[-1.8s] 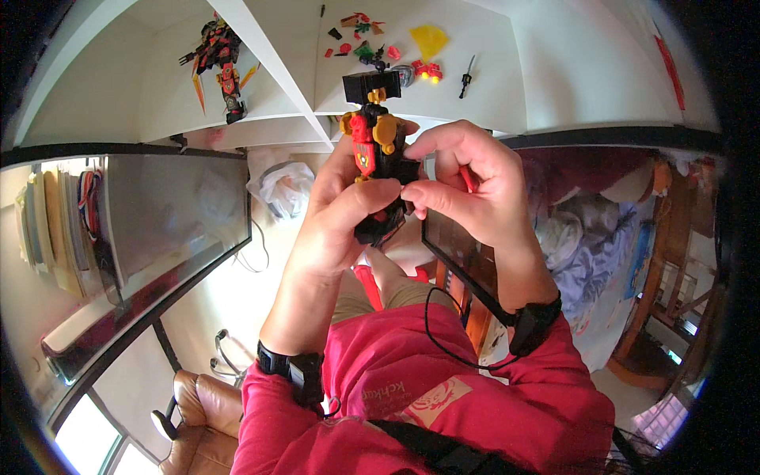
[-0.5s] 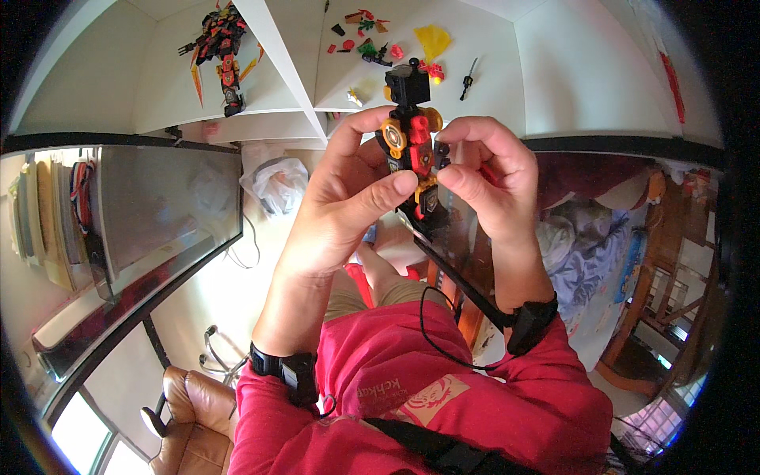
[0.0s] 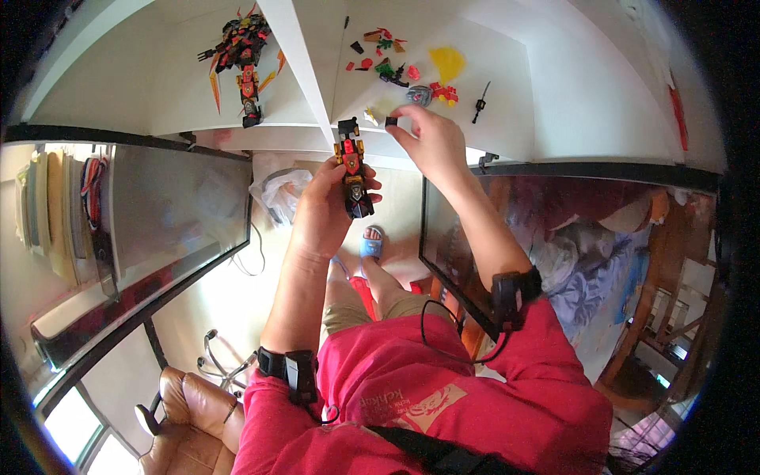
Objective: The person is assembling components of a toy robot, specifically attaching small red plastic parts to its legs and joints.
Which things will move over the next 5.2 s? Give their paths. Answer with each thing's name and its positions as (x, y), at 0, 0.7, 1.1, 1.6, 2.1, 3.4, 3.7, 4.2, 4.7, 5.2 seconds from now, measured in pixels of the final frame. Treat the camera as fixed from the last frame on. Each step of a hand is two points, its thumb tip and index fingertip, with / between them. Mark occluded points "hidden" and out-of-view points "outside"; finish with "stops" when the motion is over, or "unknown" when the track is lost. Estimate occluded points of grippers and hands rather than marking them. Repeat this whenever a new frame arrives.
black, red and gold toy robot leg: (353, 170) (371, 191) (364, 208) (365, 224) (366, 222) (325, 186) (323, 199) (317, 222) (332, 221) (327, 222)
flat red armor plate with emblem: (452, 156) (410, 120) (439, 171) (439, 183) (455, 239) (409, 194) (401, 208) (415, 225) (429, 242) (420, 242)
small black plastic block: (391, 121) (386, 96) stops
left hand: (340, 165)/(358, 158) (356, 191)/(375, 159) (347, 213)/(370, 170) (350, 228)/(362, 183) (382, 247)/(350, 188) (346, 202)/(302, 167) (345, 220)/(297, 170) (340, 251)/(295, 185) (340, 246)/(311, 179) (334, 246)/(306, 180)
right hand: (394, 129)/(402, 118) (426, 109)/(401, 98) (457, 175)/(421, 143) (457, 169)/(422, 155) (397, 230)/(401, 209) (345, 187)/(346, 167) (346, 199)/(344, 168) (357, 220)/(342, 187) (370, 217)/(365, 204) (363, 237)/(370, 198)

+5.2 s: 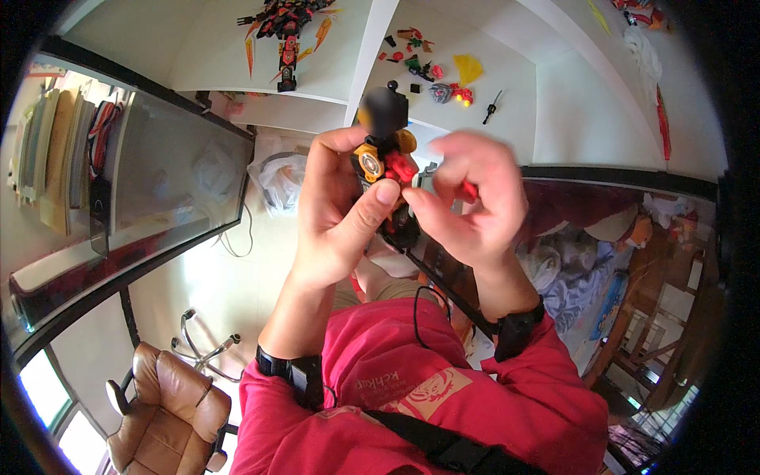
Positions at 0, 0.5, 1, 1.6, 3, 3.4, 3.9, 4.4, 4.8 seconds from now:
black, red and gold toy robot leg: (385, 169) (365, 158) (365, 152) (377, 152) (388, 154) (388, 152) (390, 143) (400, 154) (390, 153)
flat red armor plate with emblem: (469, 190) (448, 143) (452, 139) (436, 137) (419, 136) (416, 133) (418, 122) stops
left hand: (391, 189)/(368, 131) (375, 165)/(356, 125) (379, 157)/(361, 122) (396, 166)/(367, 120) (412, 153)/(389, 128) (411, 147)/(388, 124) (410, 142)/(388, 116) (419, 151)/(406, 130) (409, 150)/(392, 126)
right hand: (414, 186)/(437, 145) (455, 166)/(427, 100) (462, 156)/(424, 90) (447, 139)/(436, 108) (438, 146)/(431, 127) (432, 146)/(429, 126) (433, 136)/(430, 108) (433, 134)/(433, 115) (435, 130)/(432, 115)

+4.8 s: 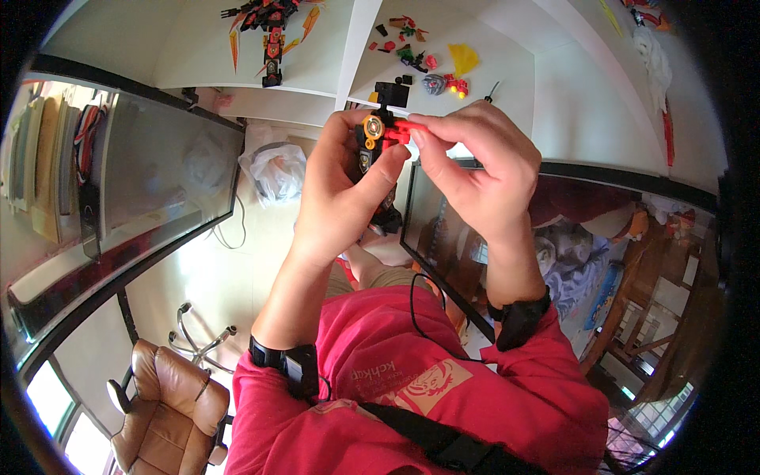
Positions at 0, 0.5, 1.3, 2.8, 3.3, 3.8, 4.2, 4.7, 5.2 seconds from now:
black, red and gold toy robot leg: (380, 154) (381, 154) (383, 142) (384, 144) (379, 143) (376, 140) (380, 140) (378, 138) (384, 140)
flat red armor plate with emblem: (411, 126) (437, 130) (438, 135) (447, 107) (433, 130) (426, 148) stops
left hand: (400, 152)/(382, 125) (394, 139)/(391, 127) (403, 156)/(374, 102) (398, 147)/(391, 112) (376, 122)/(381, 109) (393, 139)/(381, 105) (395, 144)/(384, 106) (391, 140)/(381, 103) (403, 147)/(389, 105)
right hand: (429, 131)/(425, 116) (451, 133)/(455, 114) (422, 144)/(433, 126) (434, 130)/(441, 98) (429, 141)/(440, 113) (432, 148)/(436, 132) (436, 146)/(446, 129) stops

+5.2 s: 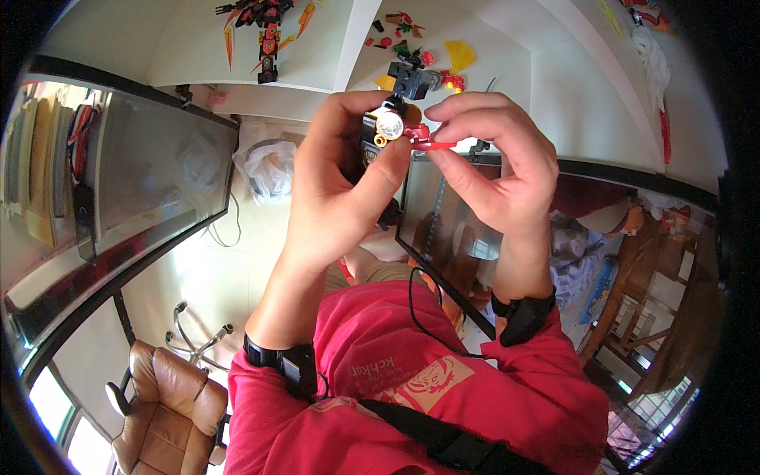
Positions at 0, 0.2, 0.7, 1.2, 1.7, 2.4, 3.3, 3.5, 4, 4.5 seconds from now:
black, red and gold toy robot leg: (386, 138) (391, 142) (398, 146) (402, 152) (400, 157) (405, 163) (412, 166) (414, 166) (416, 166) (421, 170)
flat red armor plate with emblem: (433, 145) (439, 150) (449, 159) (453, 167) (456, 174) (459, 179) (434, 186) (435, 180) (435, 182) (435, 200)
left hand: (405, 146)/(391, 103) (420, 160)/(398, 108) (436, 173)/(405, 107) (436, 177)/(404, 105) (428, 175)/(404, 115) unknown
right hand: (440, 144)/(448, 130) (444, 153)/(452, 136) (451, 164)/(463, 146) (449, 173)/(467, 156) (446, 178)/(461, 161) (455, 191)/(469, 170) (437, 191)/(453, 168) (436, 182)/(451, 162) (439, 175)/(459, 164) (438, 200)/(460, 188)

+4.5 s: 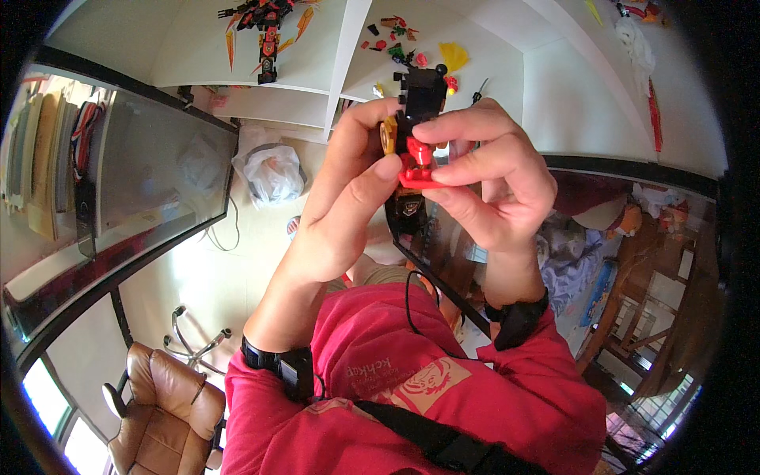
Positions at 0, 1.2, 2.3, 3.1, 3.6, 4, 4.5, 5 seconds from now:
black, red and gold toy robot leg: (410, 154) (405, 165) (387, 160) (387, 154) (331, 163) (279, 163) (272, 156) (259, 152)
flat red armor plate with emblem: (424, 182) (448, 184) (456, 140) (456, 133) (355, 142) (285, 140) (276, 143) (284, 154)
left hand: (394, 160)/(398, 107) (415, 181)/(400, 127) (370, 129)/(386, 108) (370, 127)/(391, 116) (325, 140)/(341, 125) (272, 143)/(289, 137) (262, 146)/(275, 134) (267, 156)/(267, 123)
right hand: (427, 183)/(446, 169) (451, 187)/(463, 176) (454, 157)/(456, 122) (466, 134)/(456, 117) (362, 148)/(365, 131) (288, 146)/(281, 133) (279, 147)/(275, 134) (290, 154)/(286, 141)

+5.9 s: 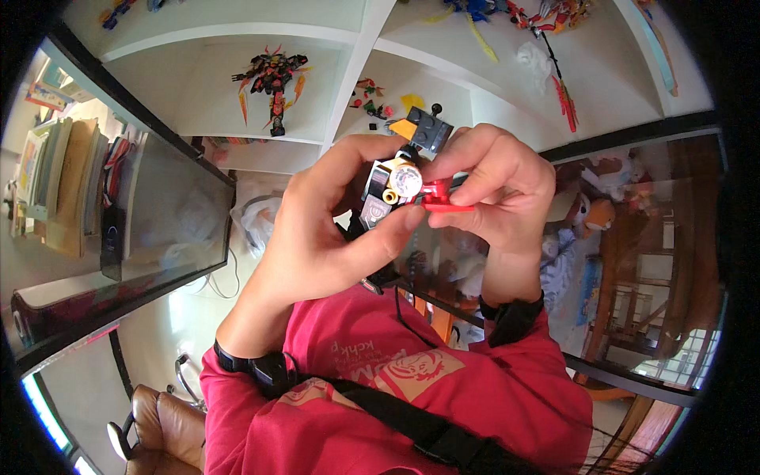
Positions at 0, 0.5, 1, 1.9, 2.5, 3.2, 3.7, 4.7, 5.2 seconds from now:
black, red and gold toy robot leg: (392, 190) (378, 205) (367, 190) (365, 179) (375, 193) (359, 180) (360, 180) (365, 185) (369, 196)
flat red armor plate with emblem: (449, 208) (434, 215) (419, 201) (414, 190) (408, 198) (419, 173) (422, 179) (419, 171) (423, 168)
left hand: (411, 216)/(397, 148) (399, 226)/(384, 162) (384, 198)/(372, 145) (358, 201)/(365, 122) (351, 172)/(384, 123) (375, 190)/(378, 142) (382, 180)/(381, 152) (383, 210)/(383, 156) (390, 206)/(399, 166)
right hand: (432, 219)/(459, 198) (415, 228)/(444, 208) (406, 209)/(431, 196) (396, 195)/(425, 185) (386, 224)/(412, 189) (408, 196)/(429, 176) (414, 200)/(435, 174) (412, 191)/(431, 167) (426, 182)/(430, 155)

